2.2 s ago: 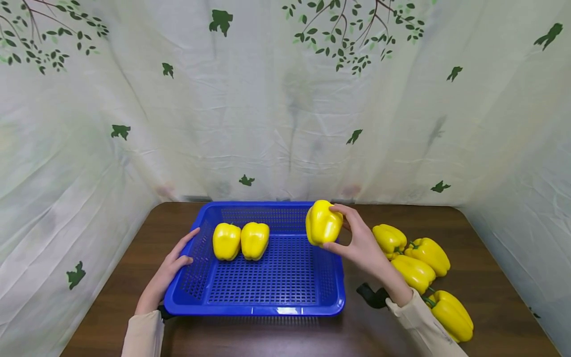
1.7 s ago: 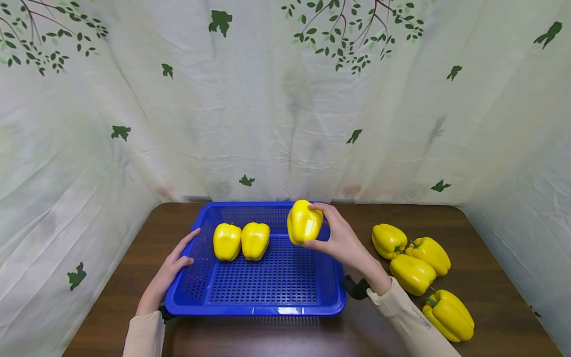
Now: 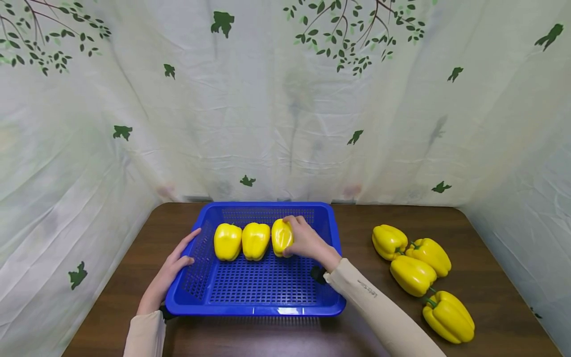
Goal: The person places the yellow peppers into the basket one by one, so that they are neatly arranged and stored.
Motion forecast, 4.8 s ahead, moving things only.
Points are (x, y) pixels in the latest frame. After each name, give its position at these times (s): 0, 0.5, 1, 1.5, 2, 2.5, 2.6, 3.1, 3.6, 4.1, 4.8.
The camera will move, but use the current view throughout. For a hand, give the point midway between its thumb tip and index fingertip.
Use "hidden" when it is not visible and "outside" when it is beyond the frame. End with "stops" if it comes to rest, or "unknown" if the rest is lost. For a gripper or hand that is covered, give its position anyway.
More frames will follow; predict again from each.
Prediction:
right hand: (275, 236) (273, 240) (272, 240) (272, 238) (272, 236) (286, 222) (291, 221) (320, 225) (353, 242) (396, 258) (442, 290)

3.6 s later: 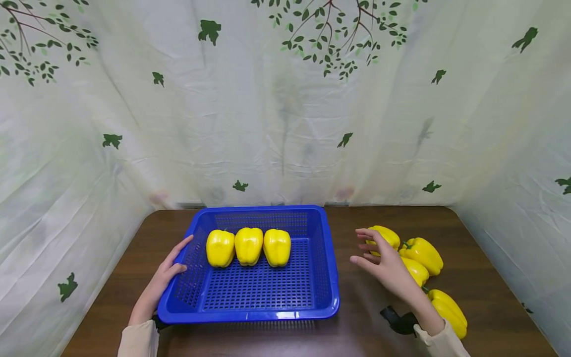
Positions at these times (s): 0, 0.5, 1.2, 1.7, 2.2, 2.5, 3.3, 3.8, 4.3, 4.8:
yellow bell pepper: (449, 313) (449, 313) (449, 313) (441, 318) (431, 322) (421, 323) (407, 321) (398, 317) (393, 304) (387, 284)
right hand: (345, 243) (386, 258) (433, 289) (433, 310) (425, 316) (416, 315) (398, 315) (390, 313) (385, 301) (381, 283)

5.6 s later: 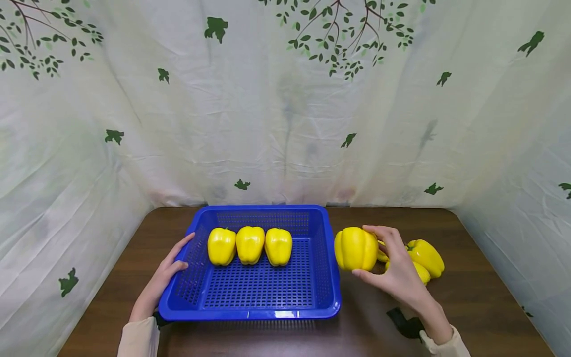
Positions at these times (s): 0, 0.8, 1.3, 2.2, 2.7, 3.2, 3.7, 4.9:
yellow bell pepper: (356, 249) (314, 244) (299, 247) (302, 270) (300, 280) (296, 283) (296, 287) (287, 288)
right hand: (350, 249) (306, 242) (290, 245) (293, 267) (290, 278) (285, 282) (285, 285) (292, 271)

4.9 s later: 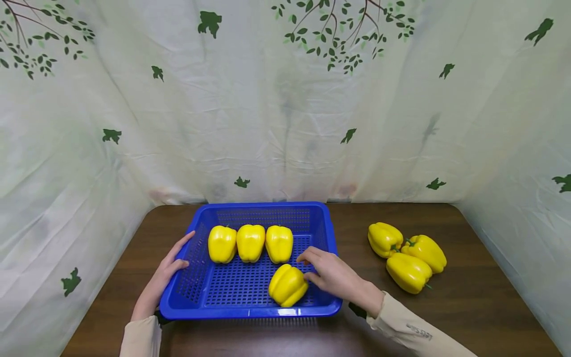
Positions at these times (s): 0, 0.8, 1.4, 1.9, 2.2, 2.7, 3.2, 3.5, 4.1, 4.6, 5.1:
yellow bell pepper: (409, 273) (409, 273) (409, 273) (409, 273) (407, 273) (407, 272) (400, 272) (394, 270) (386, 270) stops
right hand: (293, 268) (333, 253) (387, 263) (406, 274) (409, 277) (408, 275) (403, 271) (392, 268) (376, 269) stops

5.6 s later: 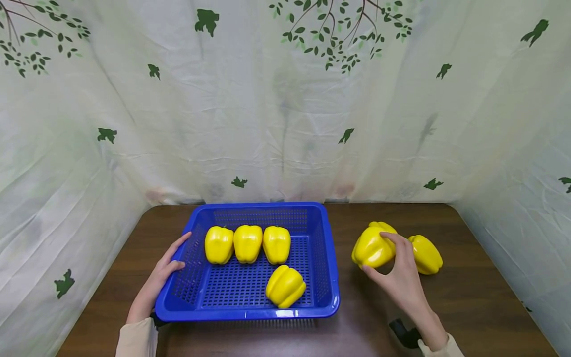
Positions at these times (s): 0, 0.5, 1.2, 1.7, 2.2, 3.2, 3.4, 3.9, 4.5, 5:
yellow bell pepper: (373, 248) (351, 235) (319, 231) (307, 234) (300, 241) (301, 247) stops
right hand: (365, 250) (342, 239) (309, 233) (297, 237) (290, 243) (294, 247) (293, 248) (291, 246) (290, 245) (311, 236)

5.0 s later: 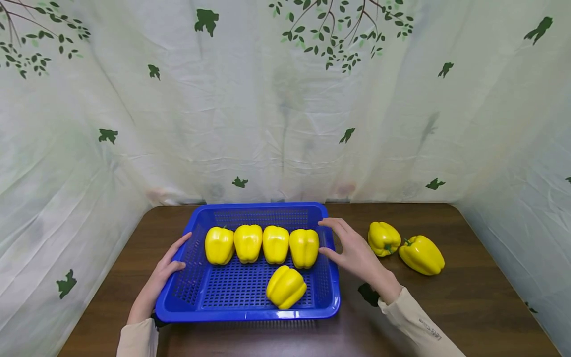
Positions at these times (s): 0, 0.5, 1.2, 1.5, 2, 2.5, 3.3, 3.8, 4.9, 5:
right hand: (311, 237) (340, 237) (382, 244) (401, 249) (411, 256) stops

